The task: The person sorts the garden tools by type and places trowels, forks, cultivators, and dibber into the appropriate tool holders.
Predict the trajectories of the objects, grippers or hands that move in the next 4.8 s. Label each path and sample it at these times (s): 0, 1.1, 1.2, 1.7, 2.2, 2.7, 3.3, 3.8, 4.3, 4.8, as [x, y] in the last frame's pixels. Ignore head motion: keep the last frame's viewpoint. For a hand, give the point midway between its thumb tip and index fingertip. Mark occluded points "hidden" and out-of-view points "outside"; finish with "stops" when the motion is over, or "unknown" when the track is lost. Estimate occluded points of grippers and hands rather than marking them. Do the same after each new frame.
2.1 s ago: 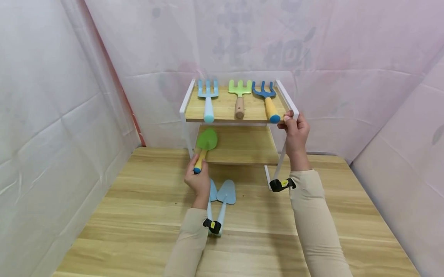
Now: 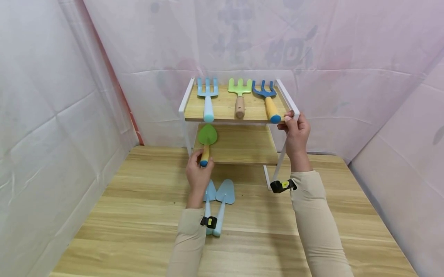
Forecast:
left hand: [211, 155] [208, 158] [207, 160] [208, 175] [216, 195] [216, 215] [214, 221] [212, 225] [212, 228] [208, 220]

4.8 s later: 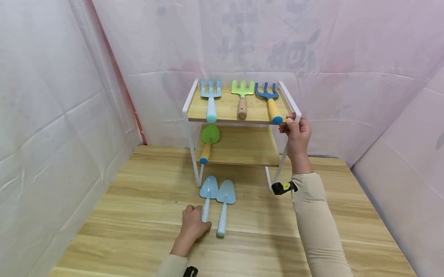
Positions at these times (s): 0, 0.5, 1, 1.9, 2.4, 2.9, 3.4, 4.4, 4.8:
light blue trowel: [207, 201] [206, 200] [206, 198] [203, 196] [204, 195] [206, 196] [209, 196] [215, 185] [219, 177]
left hand: [209, 219] [207, 215] [204, 208] [203, 204] [203, 202] [203, 207] [205, 210] [211, 202] [216, 193]

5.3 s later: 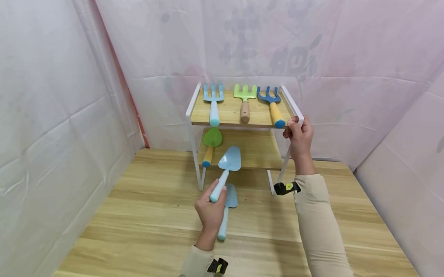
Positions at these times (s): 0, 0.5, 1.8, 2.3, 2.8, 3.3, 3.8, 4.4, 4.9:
light blue trowel: [225, 173] [228, 165] [234, 151] [234, 150] [234, 150] [235, 148] stops
left hand: [225, 186] [228, 176] [237, 158] [238, 156] [239, 156] [242, 158] [241, 162] stops

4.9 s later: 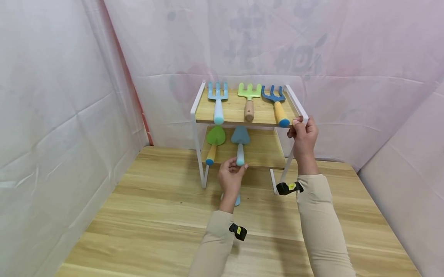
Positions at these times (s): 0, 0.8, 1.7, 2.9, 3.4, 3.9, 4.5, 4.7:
light blue trowel: [237, 202] [237, 202] [237, 202] [237, 202] [228, 206] stops
left hand: [246, 162] [243, 179] [239, 201] [239, 215] [234, 217] stops

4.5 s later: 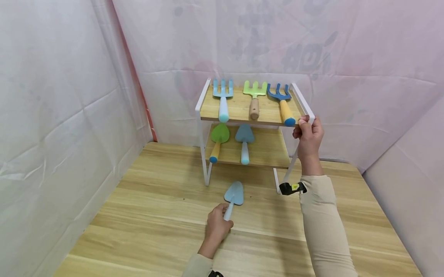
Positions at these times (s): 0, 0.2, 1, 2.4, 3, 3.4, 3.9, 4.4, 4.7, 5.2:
light blue trowel: [232, 205] [233, 205] [234, 202] [243, 196] [248, 192] [255, 193] [255, 183] [261, 172] [263, 165] [266, 156]
left hand: [233, 216] [234, 215] [233, 211] [241, 208] [247, 206] [254, 205] [257, 196] [262, 183] [265, 175] [270, 164]

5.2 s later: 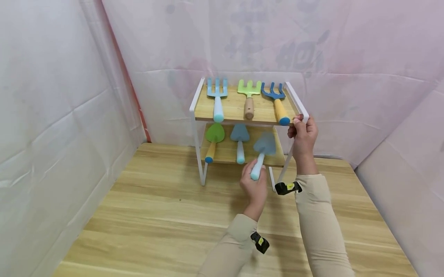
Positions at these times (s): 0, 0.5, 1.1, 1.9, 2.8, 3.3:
light blue trowel: [262, 155] [261, 148] [264, 148] [264, 150] [263, 146] [264, 145]
left hand: [266, 163] [266, 154] [270, 153] [271, 155] [276, 158] [276, 158]

